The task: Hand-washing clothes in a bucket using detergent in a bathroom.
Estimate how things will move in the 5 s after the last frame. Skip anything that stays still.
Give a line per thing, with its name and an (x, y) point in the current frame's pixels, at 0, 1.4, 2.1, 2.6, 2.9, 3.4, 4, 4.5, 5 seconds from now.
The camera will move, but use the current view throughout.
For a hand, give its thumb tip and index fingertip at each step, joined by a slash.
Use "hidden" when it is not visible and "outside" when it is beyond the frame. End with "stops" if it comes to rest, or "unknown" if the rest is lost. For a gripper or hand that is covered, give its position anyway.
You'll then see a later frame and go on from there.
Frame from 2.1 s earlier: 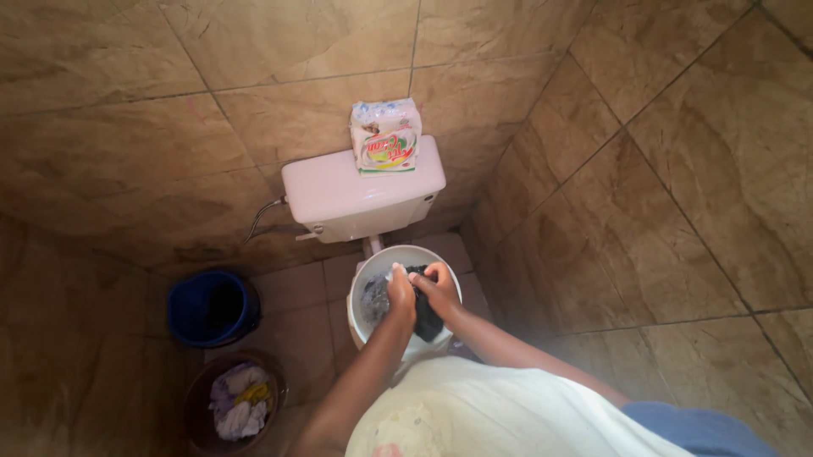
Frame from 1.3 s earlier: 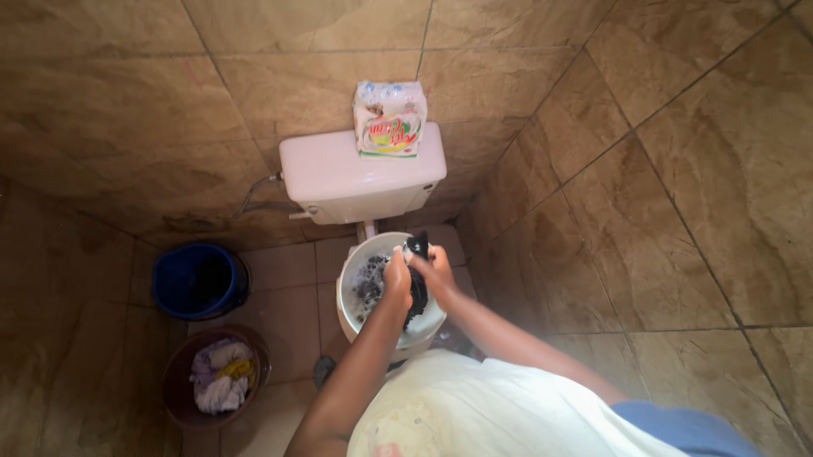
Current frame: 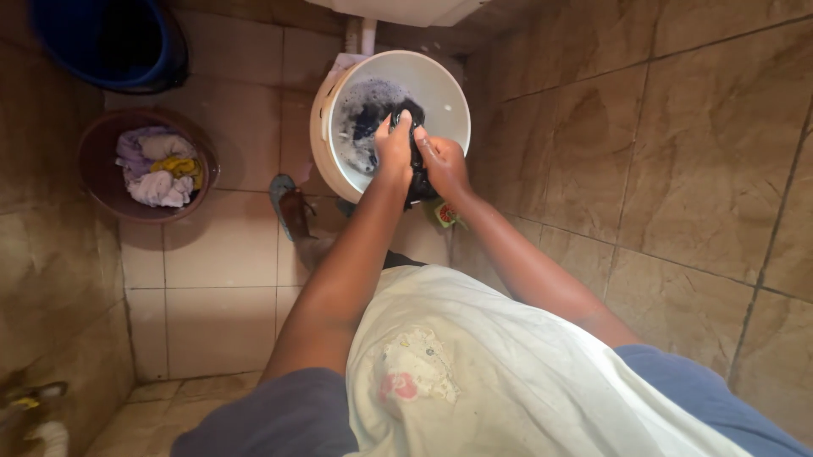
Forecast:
black garment: (413, 159) (402, 108) (358, 148) (376, 158) (388, 156) (383, 185) (378, 157) (390, 148) (404, 160)
left hand: (406, 112)/(402, 114) (347, 168)/(347, 161) (350, 139)/(360, 152) (359, 117)/(370, 132) (375, 131)/(388, 146) (376, 142)/(367, 148) (367, 147)/(394, 153) (375, 145)/(381, 146) (379, 139)/(402, 151)
right hand: (421, 133)/(428, 159) (391, 142)/(393, 111) (363, 152)/(379, 156) (378, 139)/(378, 157) (382, 120)/(388, 107) (383, 163)/(377, 171) (383, 180)/(385, 151) (410, 147)/(413, 124) (404, 130)/(407, 127)

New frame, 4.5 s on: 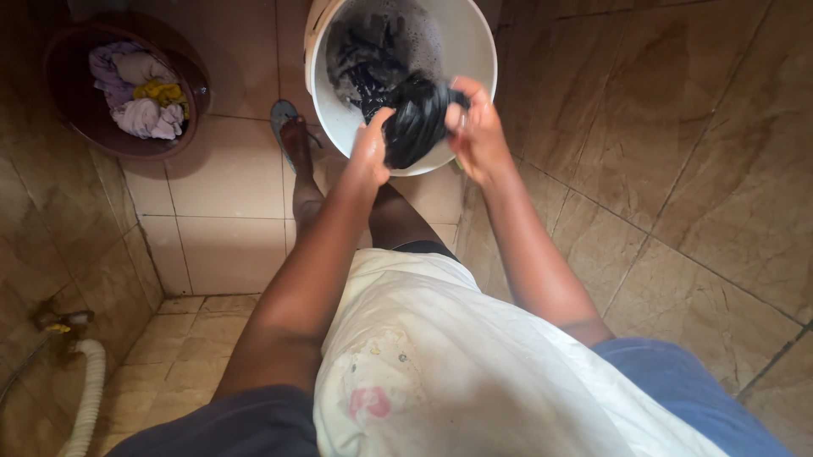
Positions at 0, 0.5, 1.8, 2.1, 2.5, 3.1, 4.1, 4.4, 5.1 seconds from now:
black garment: (414, 119) (430, 142) (404, 134) (390, 117) (399, 164) outside hidden hidden hidden
left hand: (395, 110)/(403, 109) (402, 109)/(429, 123) (451, 186)/(460, 182) (457, 167)/(461, 167) (400, 189)/(404, 175) (88, 124)/(104, 110) (295, 66)/(304, 59) (305, 71)/(310, 66) (354, 70)/(352, 73)
right hand: (440, 129)/(447, 94) (436, 108)/(439, 102) (397, 148)/(408, 134) (400, 125)/(400, 118) (397, 119)/(377, 117) outside (393, 70)/(395, 64) (396, 49)/(421, 13) (367, 70)/(384, 72)

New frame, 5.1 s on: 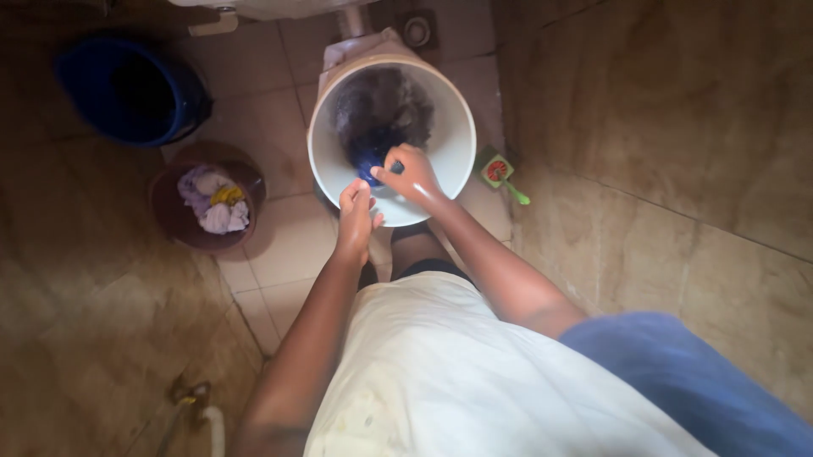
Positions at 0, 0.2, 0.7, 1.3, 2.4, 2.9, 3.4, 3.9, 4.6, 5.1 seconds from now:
blue garment: (372, 160) (389, 191) (421, 190) (392, 197) (416, 155) (409, 180) (410, 173) (407, 175) (427, 188) (431, 182)
left hand: (364, 186)/(365, 182) (372, 169)/(381, 176) (425, 173)/(438, 177) (385, 171)/(401, 166) (389, 169)/(401, 164) (401, 152)/(403, 147) (385, 151)/(410, 154) (388, 155)/(409, 163) (389, 174)/(413, 178) (438, 181)/(421, 172)
right hand: (377, 176)/(393, 171) (388, 232)/(416, 230) (424, 133)/(440, 120) (390, 223)/(389, 218) (418, 166)/(438, 147) (389, 225)/(398, 210) (386, 215)/(408, 211) (389, 207)/(404, 206) (403, 186)/(425, 182) (442, 155)/(454, 157)

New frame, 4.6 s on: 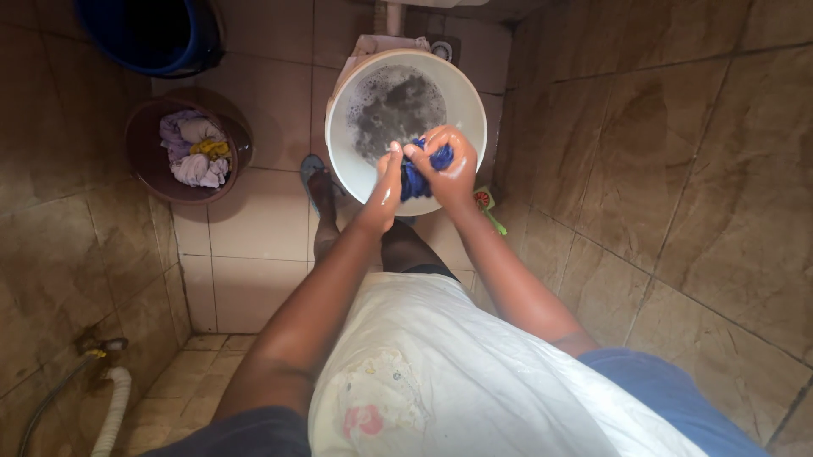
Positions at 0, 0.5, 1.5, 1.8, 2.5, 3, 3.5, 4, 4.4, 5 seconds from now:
blue garment: (423, 168) (430, 159) (418, 177) (379, 190) (30, 51) (104, 153) (104, 153) (104, 153) (104, 153) hidden
left hand: (391, 144)/(411, 156) (440, 152)/(426, 140) (438, 232)/(433, 234) (364, 169)/(358, 167) (64, 181)/(85, 164) (152, 204)/(172, 190) (179, 214)/(231, 202) (104, 265)/(119, 189) (120, 325)/(151, 292) outside/(62, 446)
right hand: (404, 152)/(425, 153) (448, 130)/(458, 136) (391, 152)/(389, 153) (405, 169)/(368, 175) (33, 76)/(57, 51) (162, 253)/(153, 237) (202, 270)/(198, 248) (220, 278)/(133, 263) (174, 362)/(117, 374) (121, 396)/(85, 404)

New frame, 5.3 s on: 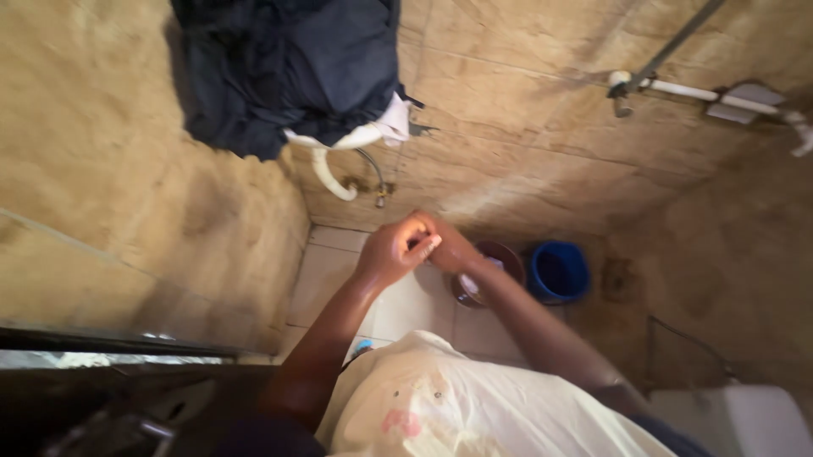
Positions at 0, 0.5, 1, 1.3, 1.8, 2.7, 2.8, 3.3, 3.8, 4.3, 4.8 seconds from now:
bundle of navy and pale pink clothes: (292, 70) (292, 70) (272, 26) (267, 21) (253, 56) (267, 94) (287, 97) (429, 193) (476, 332) outside outside
left hand: (437, 239)/(427, 233) (242, 74)/(172, 54) (259, 31)/(211, 51) (295, 56)/(266, 46) (283, 118)/(259, 105) (275, 141)/(265, 127) (278, 146)/(269, 131) (315, 194)/(314, 177) (386, 292)/(392, 280) (518, 409)/(522, 401) outside
right hand: (410, 245)/(407, 232) (359, 49)/(398, 9) (343, 51)/(366, 5) (321, 85)/(319, 61) (309, 147)/(300, 138) (376, 156)/(357, 150) (383, 160)/(364, 154) (450, 228)/(438, 216) (499, 404)/(494, 385) outside outside

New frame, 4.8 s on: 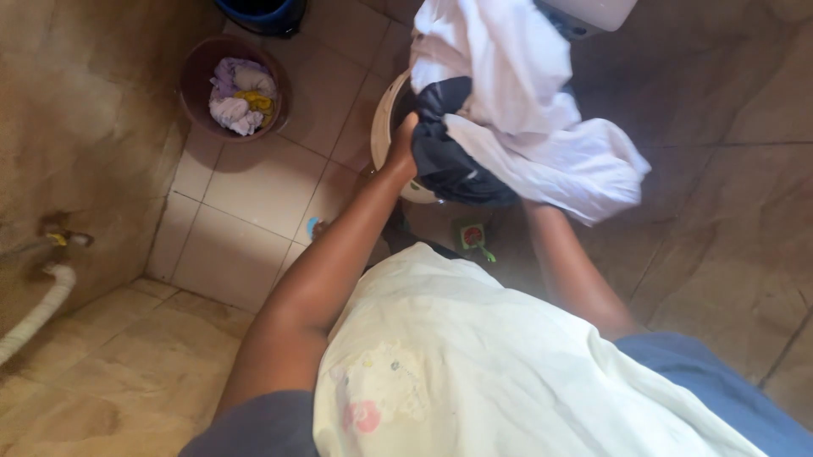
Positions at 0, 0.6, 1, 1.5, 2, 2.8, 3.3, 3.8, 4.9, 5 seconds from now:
bundle of navy and pale pink clothes: (508, 114) (459, 98) (453, 121) (447, 140) (444, 191) (450, 151) (452, 140) (441, 144) (494, 154) (494, 154)
left hand: (432, 127)/(434, 117) (450, 154)/(432, 107) (434, 150)/(432, 120) (430, 134)/(431, 114) (442, 122)/(441, 106) (446, 123)/(442, 117) (438, 129)/(452, 110) (427, 144)/(428, 128) (475, 211)/(479, 165) (472, 213)/(474, 170)
right hand: (512, 200)/(514, 183) (455, 115)/(467, 108) (441, 140)/(445, 138) (442, 140)/(457, 107) (438, 132)/(447, 117) (430, 146)/(436, 141) (438, 169)/(451, 137) (433, 166)/(441, 149) outside outside

